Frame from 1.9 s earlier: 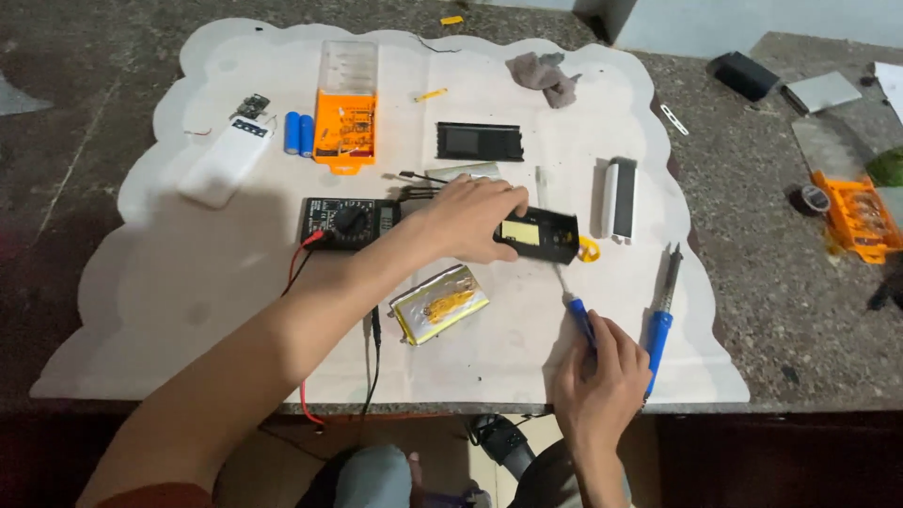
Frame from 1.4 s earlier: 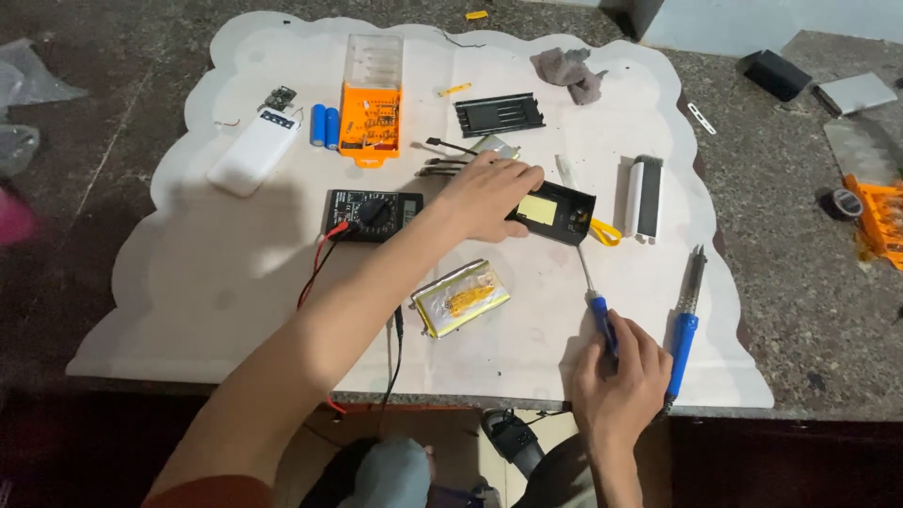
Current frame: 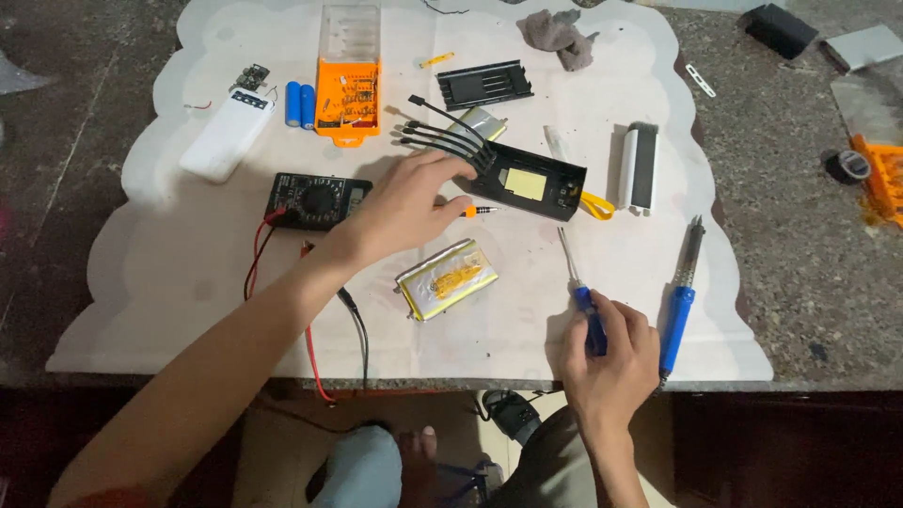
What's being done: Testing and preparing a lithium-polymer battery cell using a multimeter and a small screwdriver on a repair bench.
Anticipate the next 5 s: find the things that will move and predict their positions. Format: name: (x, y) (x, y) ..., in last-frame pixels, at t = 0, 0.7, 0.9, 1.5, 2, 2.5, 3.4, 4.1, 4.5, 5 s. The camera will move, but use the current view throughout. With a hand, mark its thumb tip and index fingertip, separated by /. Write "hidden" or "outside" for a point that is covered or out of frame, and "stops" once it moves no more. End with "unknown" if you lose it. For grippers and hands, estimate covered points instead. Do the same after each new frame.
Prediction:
blue-handled screwdriver: (584, 301) (542, 349) (527, 355) (502, 382) (475, 382) (491, 377) (481, 368) (499, 355) (497, 365) (481, 372)
silver battery cell with orange glue patch: (447, 279) (468, 293) (473, 298) (456, 321) (460, 324) (457, 323) (457, 327) stops
left hand: (469, 198)/(472, 177) (450, 332)/(445, 270) (451, 336)/(442, 271) (436, 350)/(437, 267) (444, 349)/(425, 275) (448, 349)/(422, 281) (441, 354)/(425, 283) (440, 353)/(423, 305) (441, 354)/(424, 304) (441, 352)/(426, 298)
right hand: (588, 314)/(593, 294) (542, 369)/(545, 330) (522, 374)/(519, 336) (504, 399)/(498, 369) (469, 392)/(459, 360) (484, 383)/(466, 347) (485, 377)/(478, 363) (500, 365)/(497, 351) (503, 371)/(501, 355) (491, 369)/(478, 371)

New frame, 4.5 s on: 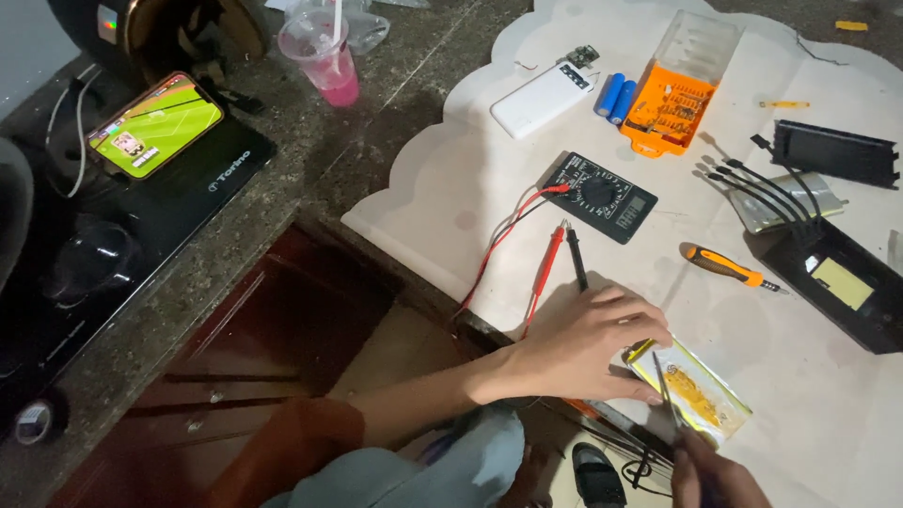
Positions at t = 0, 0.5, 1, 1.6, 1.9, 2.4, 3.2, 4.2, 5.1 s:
blue-handled screwdriver: (683, 444) (691, 447) (708, 457) (678, 441) (686, 438) (691, 431) (702, 437) (701, 440) (692, 445)
left hand: (661, 402)/(662, 342) (661, 400)/(670, 338) (663, 392)/(676, 344) (661, 389)/(680, 341) (660, 388)/(681, 340) (661, 388)/(680, 339) (655, 389)/(676, 329) (649, 391)/(668, 331) (650, 391)/(668, 331)
right hand: (689, 455)/(692, 436) (706, 451)/(686, 443) (696, 466)/(696, 443) (677, 457)/(681, 438) (681, 455)/(684, 433) (687, 451)/(690, 425) (679, 447)/(686, 417) (679, 456)/(680, 437) (683, 452)/(686, 421)

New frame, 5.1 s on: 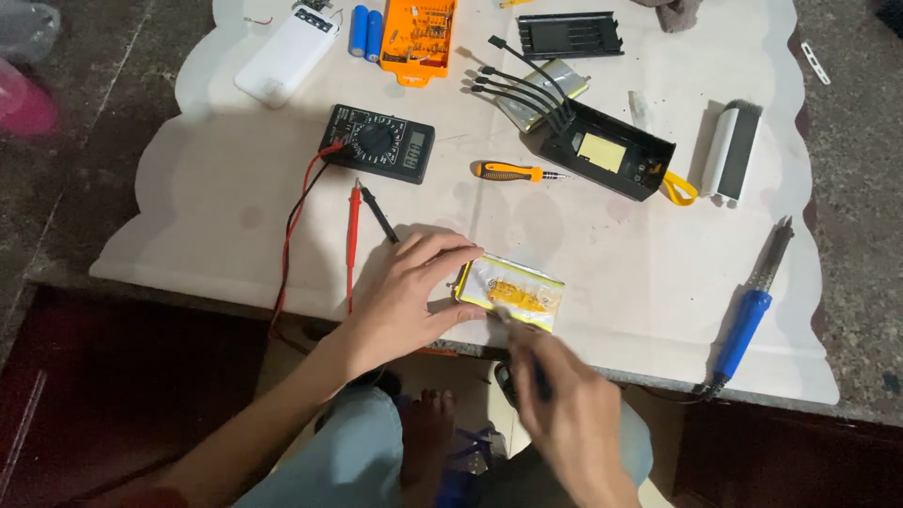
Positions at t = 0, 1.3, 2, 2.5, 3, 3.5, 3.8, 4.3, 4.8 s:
blue-handled screwdriver: (525, 347) (547, 350) (536, 354) (551, 346) (556, 344) (573, 336) (576, 342) (577, 343) (564, 350)
right hand: (521, 356)/(515, 328) (536, 370)/(533, 353) (542, 355)/(535, 359) (549, 353)/(542, 338) (553, 365)/(553, 331) (568, 354)/(564, 322) (570, 359)/(564, 328) (571, 358)/(567, 328) (565, 358)/(559, 333)

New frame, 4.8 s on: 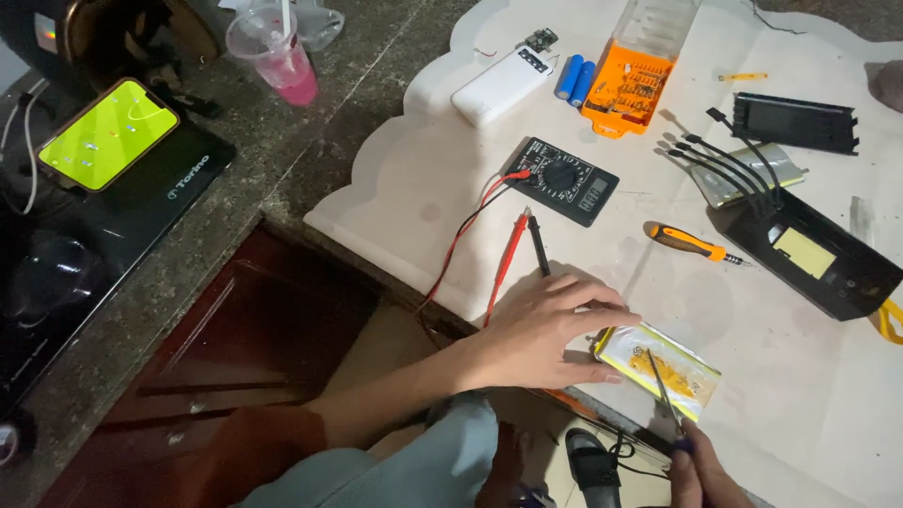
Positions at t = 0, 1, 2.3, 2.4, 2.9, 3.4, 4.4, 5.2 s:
blue-handled screwdriver: (681, 442) (677, 443) (676, 441) (674, 440) (675, 439) (685, 443) (651, 440) (644, 430)
right hand: (681, 451)/(679, 421) (673, 451)/(669, 426) (674, 449)/(670, 424) (672, 451)/(669, 428) (674, 446)/(669, 422) (684, 453)/(684, 426) (645, 454)/(656, 410) (652, 449)/(661, 412)

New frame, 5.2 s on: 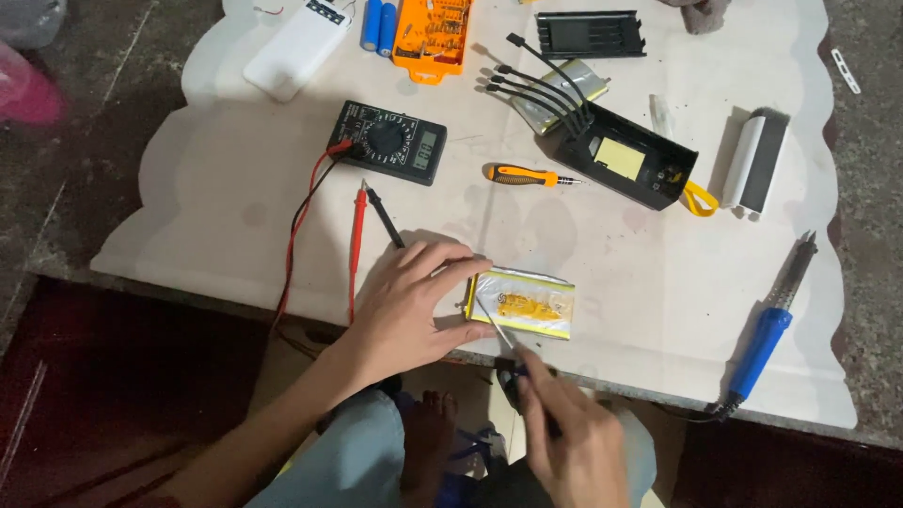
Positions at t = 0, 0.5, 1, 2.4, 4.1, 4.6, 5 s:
blue-handled screwdriver: (522, 370) (527, 359) (531, 349) (534, 385) (620, 400) (625, 385) (628, 382)
right hand: (532, 385)/(532, 348) (529, 372)/(530, 327) (530, 366)/(529, 323) (539, 397)/(534, 356) (611, 417)/(629, 369) (602, 389)/(641, 351) (610, 386)/(642, 341)

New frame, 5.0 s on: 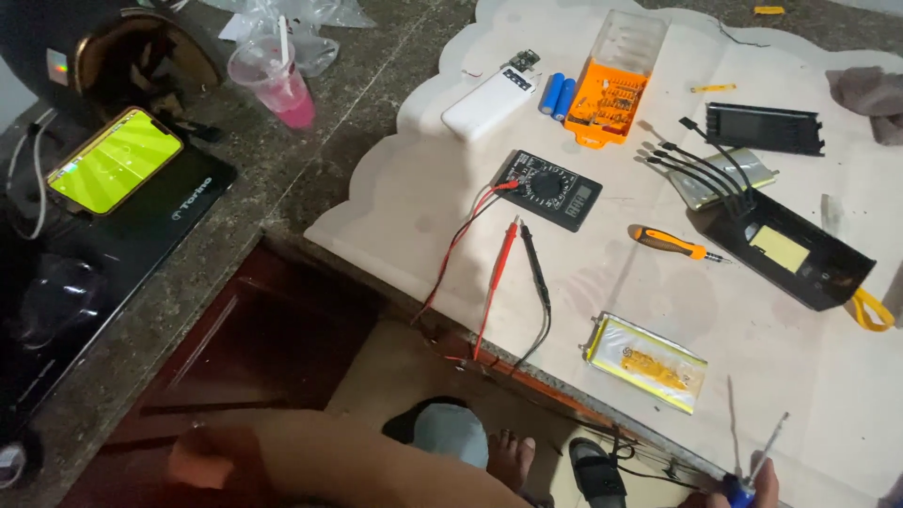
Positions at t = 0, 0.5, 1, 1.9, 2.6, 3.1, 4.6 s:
blue-handled screwdriver: (742, 491) outside (678, 461) (684, 448) (659, 411) (640, 405) (642, 409)
silver battery cell with orange glue patch: (646, 363) (651, 359) (637, 360) (633, 359) (624, 333) (619, 330) (632, 341)
left hand: (536, 446)/(529, 464) (646, 383)/(656, 312) (630, 389)/(623, 317) (624, 387)/(619, 320) (605, 350)/(602, 278) (598, 346)/(595, 277) (590, 332)/(599, 288)
right hand: (718, 488)/(769, 451) outside/(797, 483) (677, 494)/(695, 444) (681, 468)/(697, 424) (659, 432)/(668, 393) (628, 420)/(639, 382) (634, 428)/(624, 401)

